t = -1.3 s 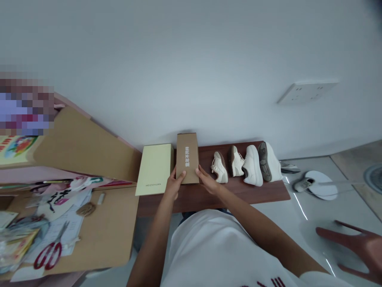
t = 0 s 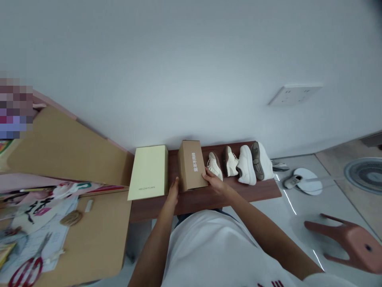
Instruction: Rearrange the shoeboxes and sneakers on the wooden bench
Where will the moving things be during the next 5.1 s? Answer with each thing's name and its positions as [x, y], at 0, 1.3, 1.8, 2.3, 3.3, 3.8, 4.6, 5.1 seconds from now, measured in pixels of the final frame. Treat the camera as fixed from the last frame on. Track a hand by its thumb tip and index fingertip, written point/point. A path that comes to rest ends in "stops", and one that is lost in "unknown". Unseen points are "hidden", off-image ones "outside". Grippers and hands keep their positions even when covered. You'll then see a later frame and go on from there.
small cream sneaker: [215, 166] [215, 166] [215, 166] [215, 166] [214, 167] [215, 164] [211, 159] [210, 160]
small cream sneaker: [231, 161] [231, 161] [231, 161] [231, 161] [231, 160] [230, 158] [224, 158] [222, 159]
left hand: [177, 178]/[179, 179] [175, 179]/[169, 176] [175, 181]/[170, 178] [177, 181]/[168, 177] [218, 183]/[214, 176] [220, 179]/[219, 173] [215, 173]/[215, 170] [214, 173]/[214, 171]

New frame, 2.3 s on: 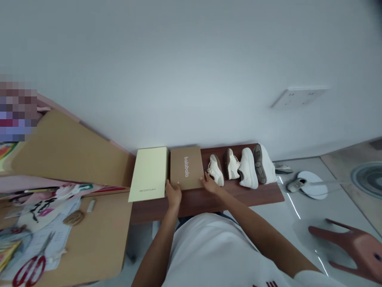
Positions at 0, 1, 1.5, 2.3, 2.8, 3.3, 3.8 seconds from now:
small cream sneaker: [215, 170] [215, 169] [216, 167] [212, 162] stops
small cream sneaker: [233, 164] [233, 163] [231, 161] [226, 160] stops
left hand: [178, 183]/[169, 178] [219, 186]/[215, 179] [221, 182]/[220, 176] [216, 175]/[216, 172] [215, 176]/[215, 173] [237, 177]/[237, 168] [244, 187]/[241, 182]
right hand: [200, 177]/[204, 171] [233, 178]/[233, 172] [235, 175]/[232, 170] [227, 175]/[226, 172] [226, 176]/[224, 174] [242, 170]/[240, 166] [271, 180]/[273, 172]

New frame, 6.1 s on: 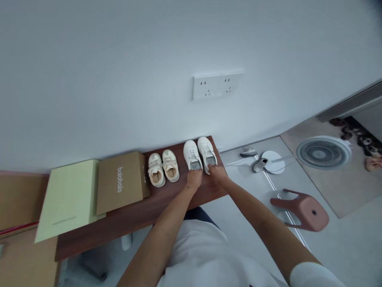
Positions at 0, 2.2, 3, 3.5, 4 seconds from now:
brown cardboard shoebox: [122, 182] [122, 182] [122, 182] [121, 182] [106, 188]
right hand: [211, 172]/[210, 170] [78, 215]/[97, 200] [84, 216]/[80, 219] [130, 195]/[139, 184] [134, 195]/[127, 201]

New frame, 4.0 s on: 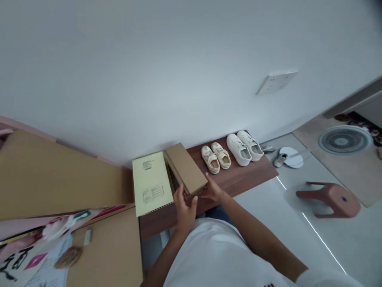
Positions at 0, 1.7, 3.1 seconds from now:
brown cardboard shoebox: [185, 169] [192, 162] [192, 162]
small cream sneaker: [210, 159] [213, 158] [219, 156]
small cream sneaker: [221, 155] [229, 151] [231, 149]
left hand: [192, 199]/[181, 186] [219, 170]/[214, 166] [240, 177]/[239, 176]
right hand: [207, 174]/[197, 182] [237, 163]/[234, 160] unknown

